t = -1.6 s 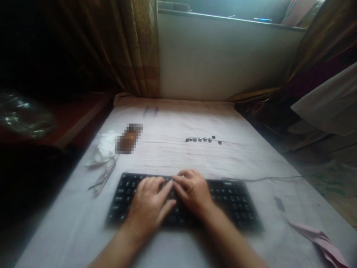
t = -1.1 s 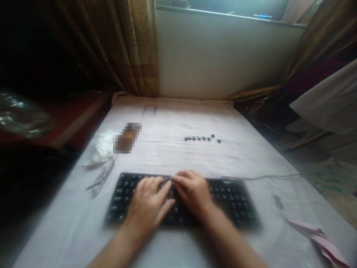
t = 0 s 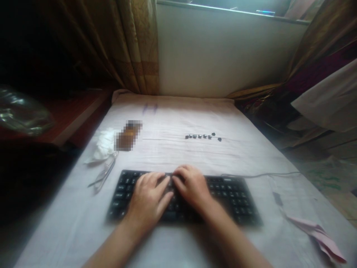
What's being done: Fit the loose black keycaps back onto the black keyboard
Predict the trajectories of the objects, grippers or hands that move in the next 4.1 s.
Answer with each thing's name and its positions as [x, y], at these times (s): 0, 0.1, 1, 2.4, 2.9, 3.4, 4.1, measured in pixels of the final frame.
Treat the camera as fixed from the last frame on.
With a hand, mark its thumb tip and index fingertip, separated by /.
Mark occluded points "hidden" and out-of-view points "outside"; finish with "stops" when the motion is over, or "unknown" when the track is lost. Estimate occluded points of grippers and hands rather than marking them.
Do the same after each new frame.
black keycap: [171, 175] [171, 175] [171, 175] [172, 176] [172, 176] [172, 177] [154, 164]
left hand: [168, 192]/[170, 180] [167, 191]/[168, 178] [169, 190]/[170, 178] [171, 192]/[171, 179] [171, 192]/[173, 180] [165, 190]/[169, 180] [161, 186]/[164, 174]

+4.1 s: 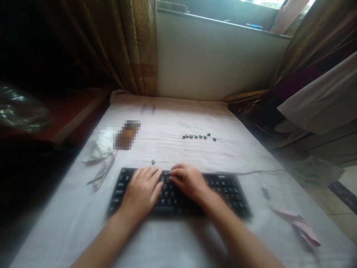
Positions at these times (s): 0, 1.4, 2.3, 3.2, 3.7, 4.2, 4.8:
black keycap: [153, 162] [160, 160] [170, 173] [172, 174] [172, 173] hidden hidden
left hand: [160, 182]/[163, 171] [159, 162]/[158, 163] [166, 177]/[169, 174] [166, 186]/[170, 176] [167, 186]/[171, 175] [158, 178]/[162, 171] [149, 171]/[149, 169]
right hand: [171, 177]/[168, 177] [180, 162]/[176, 166] [173, 176]/[170, 175] [175, 175]/[174, 175] [174, 175]/[174, 178] [187, 160]/[184, 163] [186, 137]/[183, 136]

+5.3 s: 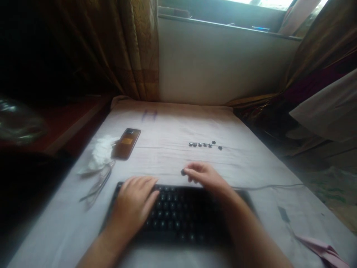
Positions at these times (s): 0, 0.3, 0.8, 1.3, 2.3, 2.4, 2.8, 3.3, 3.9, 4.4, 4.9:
black keycap: [184, 172] [176, 194] [175, 198] [186, 196] [181, 191] [181, 191] [180, 188] stops
left hand: [156, 191]/[159, 180] [171, 201]/[178, 190] [170, 202]/[173, 197] [172, 205]/[175, 198] [176, 207]/[178, 193] [175, 207]/[178, 193] [176, 207]/[178, 192] [176, 206]/[179, 192] [173, 203]/[176, 191] [173, 205]/[177, 192] [175, 204]/[178, 193]
right hand: [183, 169]/[183, 174] [174, 193]/[175, 198] [180, 202]/[176, 197] [191, 199]/[188, 199] [184, 192]/[182, 193] [184, 192]/[181, 192] [183, 191]/[179, 191] [183, 191]/[179, 193] [182, 191]/[180, 191] [182, 191]/[180, 192] [182, 189]/[178, 190]

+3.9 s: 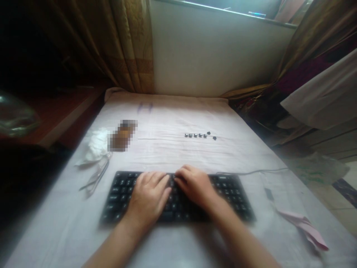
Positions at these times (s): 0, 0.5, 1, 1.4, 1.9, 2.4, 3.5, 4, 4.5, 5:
black keycap: [186, 135] [186, 135] [186, 135] [186, 135] [186, 135] [184, 138] [180, 187] [185, 176] stops
left hand: [169, 188]/[171, 177] [169, 189]/[173, 178] [171, 189]/[174, 179] [161, 182]/[164, 175] [159, 180]/[160, 173] [158, 180]/[160, 173] [173, 191]/[176, 187] [174, 192]/[178, 185] [180, 192]/[182, 177] [181, 189]/[182, 177]
right hand: [177, 178]/[176, 178] [178, 178]/[176, 179] [178, 175]/[174, 177] [198, 163]/[194, 163] [191, 136]/[188, 133] [185, 140]/[182, 140] [185, 188]/[181, 188] [188, 177]/[186, 178] stops

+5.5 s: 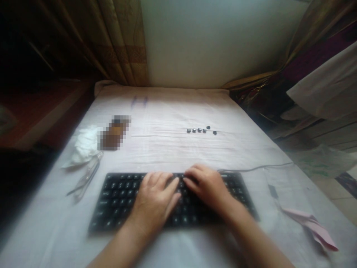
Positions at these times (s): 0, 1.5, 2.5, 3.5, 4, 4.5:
black keycap: [189, 130] [189, 130] [189, 130] [189, 174] [187, 174] [186, 175]
left hand: [176, 192]/[179, 180] [177, 190]/[180, 179] [173, 188]/[179, 179] [179, 191]/[184, 179] stops
right hand: [186, 178]/[185, 178] [187, 174]/[185, 178] [190, 131]/[189, 131] [189, 177]/[185, 176] stops

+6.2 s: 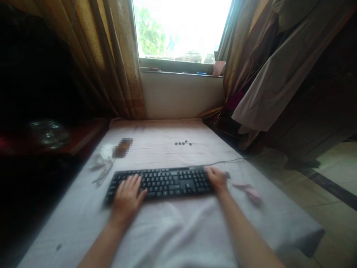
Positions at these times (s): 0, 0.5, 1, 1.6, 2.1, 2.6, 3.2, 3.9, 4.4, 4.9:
black keycap: [176, 144] [176, 144] [176, 144] [176, 144] [176, 144] [176, 144] [175, 150] [171, 168] stops
left hand: [145, 190]/[141, 178] [144, 190]/[142, 179] [146, 193]/[146, 181] [169, 190]/[171, 178] [169, 190]/[171, 177] [171, 190]/[171, 177] stops
right hand: [207, 168]/[205, 169] [207, 169]/[205, 170] [207, 169]/[204, 170] [207, 169]/[204, 170] [204, 157]/[202, 157] [178, 145]/[177, 142] [176, 151]/[174, 151] [173, 170]/[170, 170] stops

